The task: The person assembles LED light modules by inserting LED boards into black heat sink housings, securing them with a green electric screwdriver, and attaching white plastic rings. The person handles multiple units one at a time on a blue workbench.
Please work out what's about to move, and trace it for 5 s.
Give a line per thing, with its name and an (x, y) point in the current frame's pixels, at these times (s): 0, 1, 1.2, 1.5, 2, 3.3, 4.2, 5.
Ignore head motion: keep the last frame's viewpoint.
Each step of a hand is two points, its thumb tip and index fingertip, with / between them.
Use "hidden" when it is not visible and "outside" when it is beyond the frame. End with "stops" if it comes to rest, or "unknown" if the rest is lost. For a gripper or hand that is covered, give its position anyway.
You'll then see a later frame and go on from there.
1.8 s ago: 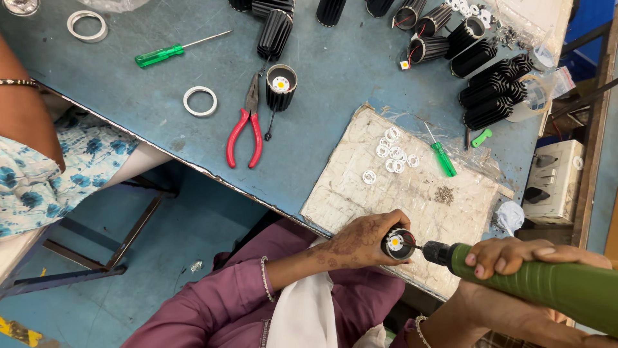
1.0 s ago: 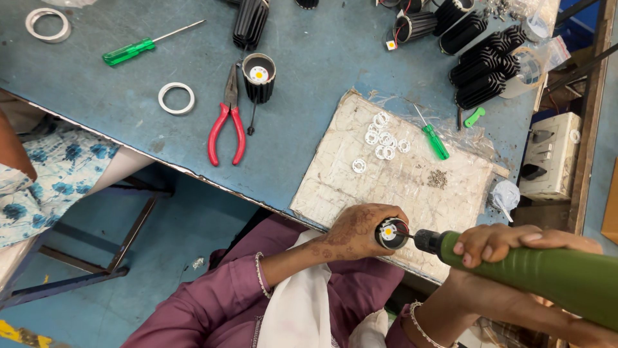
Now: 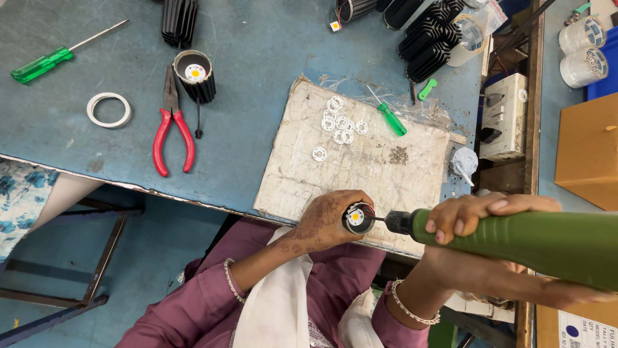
black finned LED heat sink housing: (358, 218) (306, 232) (306, 233) (310, 238) (346, 235) (414, 262) (388, 251) (348, 268)
green electric screwdriver: (517, 239) (402, 304) (430, 314) outside hidden outside stops
left hand: (366, 231)/(367, 211) (312, 249)/(319, 220) (312, 251)/(317, 221) (316, 261)/(324, 225) (354, 255)/(360, 220) (438, 283)/(432, 233) (405, 306)/(406, 259) (338, 331)/(342, 283)
right hand: (578, 323)/(484, 221) outside/(406, 238) outside/(417, 245) outside/(441, 260) outside/(499, 260) (401, 251)/(402, 224) (389, 265)/(380, 235) (342, 250)/(344, 241)

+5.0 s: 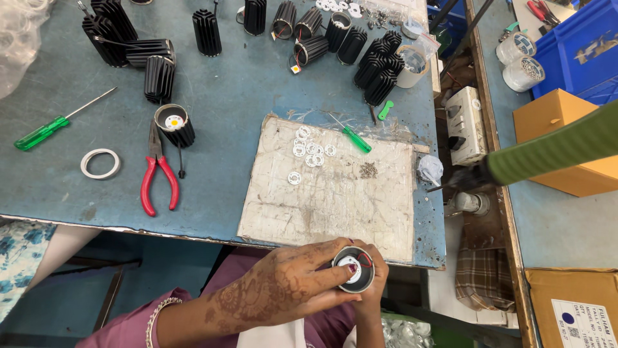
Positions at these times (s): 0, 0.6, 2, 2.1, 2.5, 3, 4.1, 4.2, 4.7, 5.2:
black finned LED heat sink housing: (353, 269) (340, 273) (307, 227) (316, 227) (345, 232) (356, 228) (359, 229) (358, 228) (358, 227) (363, 251)
green electric screwdriver: (546, 155) (546, 155) (546, 155) (563, 121) (526, 163) (522, 215) (539, 235) (542, 232) (538, 211) (601, 116)
left hand: (350, 306)/(347, 271) (334, 316)/(330, 280) (308, 253)/(307, 233) (316, 252)/(315, 232) (341, 251)/(342, 234) (354, 248)/(354, 229) (355, 248)/(358, 228) (356, 248)/(357, 226) (356, 246)/(357, 227) (362, 271)/(362, 253)
right hand: (348, 260)/(349, 253) (346, 279)/(344, 263) outside outside outside/(541, 136) (576, 270)/(482, 206) (466, 212)/(484, 209) (464, 209)/(485, 205) (480, 195)/(489, 190) (510, 233)/(560, 215)

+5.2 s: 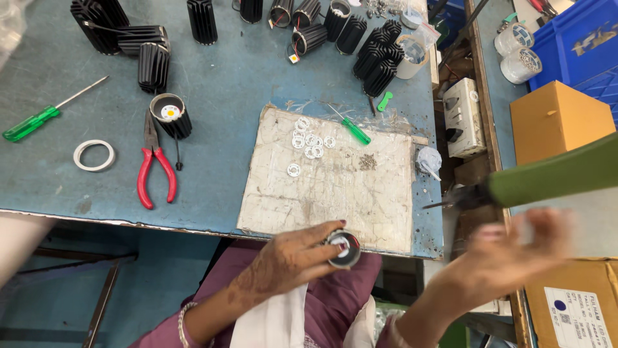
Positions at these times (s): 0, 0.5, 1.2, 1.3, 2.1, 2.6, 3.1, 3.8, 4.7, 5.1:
black finned LED heat sink housing: (342, 249) (357, 279) (354, 280) (354, 277) (366, 286) (325, 248) (283, 243) (293, 266) (323, 240) (321, 228)
left hand: (340, 270)/(340, 251) (350, 307)/(351, 279) (351, 315)/(349, 284) (349, 316)/(346, 283) (367, 328)/(358, 291) (310, 249)/(298, 241) (268, 236)/(259, 233) (280, 310)/(278, 275) (317, 263)/(320, 242) (316, 252)/(318, 231)
right hand: (484, 234)/(533, 217) (349, 275)/(347, 262) (346, 274)/(346, 262) (344, 269)/(344, 260) (390, 307)/(373, 290) (350, 274)/(346, 282) (320, 290)/(317, 292) (318, 280)/(312, 271) (318, 258)/(328, 219) (329, 230)/(324, 206)

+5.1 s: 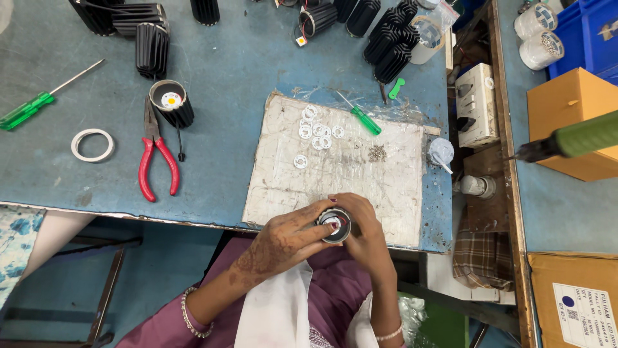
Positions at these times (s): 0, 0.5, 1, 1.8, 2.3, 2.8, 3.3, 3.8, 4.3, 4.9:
black finned LED heat sink housing: (334, 224) (337, 214) (346, 210) (364, 207) (369, 205) (372, 203) (377, 200) (377, 198) (376, 196) (376, 192)
green electric screwdriver: (575, 138) (575, 138) (543, 155) (496, 179) (498, 174) (511, 169) (511, 161) (512, 152) (520, 156) (526, 142)
left hand: (330, 247)/(333, 227) (334, 237)/(335, 216) (331, 222)/(347, 208) (347, 217)/(364, 203) (352, 215)/(369, 201) (354, 213)/(372, 201) (358, 212)/(375, 199) (357, 209)/(378, 195) stops
right hand: (341, 225)/(337, 202) (475, 219)/(490, 208) unknown

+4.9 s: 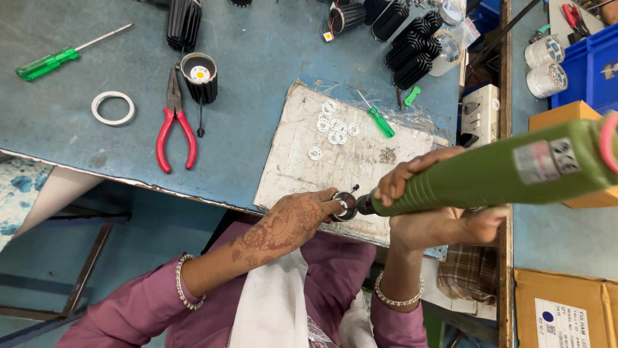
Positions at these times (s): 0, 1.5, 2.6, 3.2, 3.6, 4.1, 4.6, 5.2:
black finned LED heat sink housing: (342, 206) (337, 211) (332, 208) (327, 207) (324, 207) (324, 207) (323, 210) (321, 214)
green electric screwdriver: (492, 174) (486, 189) (485, 198) (482, 189) (473, 182) (475, 179) (485, 186) (473, 190)
left hand: (318, 218)/(342, 206) (315, 219)/(344, 208) (308, 218)/(336, 204) (302, 218)/(327, 207) (301, 218)/(326, 206) (302, 219)/(326, 203) (331, 242)/(330, 174) (325, 233)/(330, 202)
right hand: (524, 232)/(423, 179) (517, 247)/(422, 184) (507, 260)/(422, 188) (508, 249)/(415, 184) (490, 249)/(412, 176) (519, 242)/(418, 184) (532, 241)/(428, 191) (511, 256)/(411, 192)

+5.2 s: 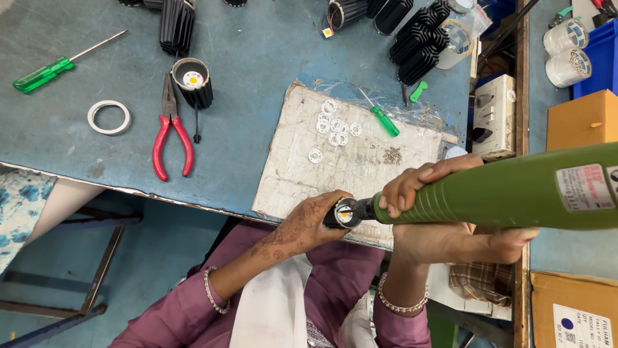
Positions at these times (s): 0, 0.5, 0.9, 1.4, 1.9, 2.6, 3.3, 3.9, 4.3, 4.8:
black finned LED heat sink housing: (344, 214) (348, 216) (351, 216) (353, 216) (351, 216) (351, 218) (354, 210) (354, 213) (355, 221) (355, 207)
green electric screwdriver: (500, 192) (503, 197) (509, 201) (511, 205) (508, 196) (503, 204) (534, 204) (523, 199) (512, 226) (525, 197)
left hand: (348, 232)/(352, 202) (351, 235)/(356, 203) (354, 235)/(359, 203) (355, 235)/(361, 203) (354, 236)/(359, 201) (353, 236)/(358, 203) (359, 227)/(362, 198) (357, 232)/(362, 203) (358, 239)/(361, 203) (359, 226)/(362, 196)
right hand: (540, 256)/(437, 193) (547, 264)/(440, 199) (566, 266)/(448, 198) (570, 265)/(450, 197) (550, 255)/(435, 195) (552, 271)/(436, 198) (588, 272)/(470, 196) (553, 259)/(467, 186) (451, 194)/(469, 193) (457, 172)/(461, 182)

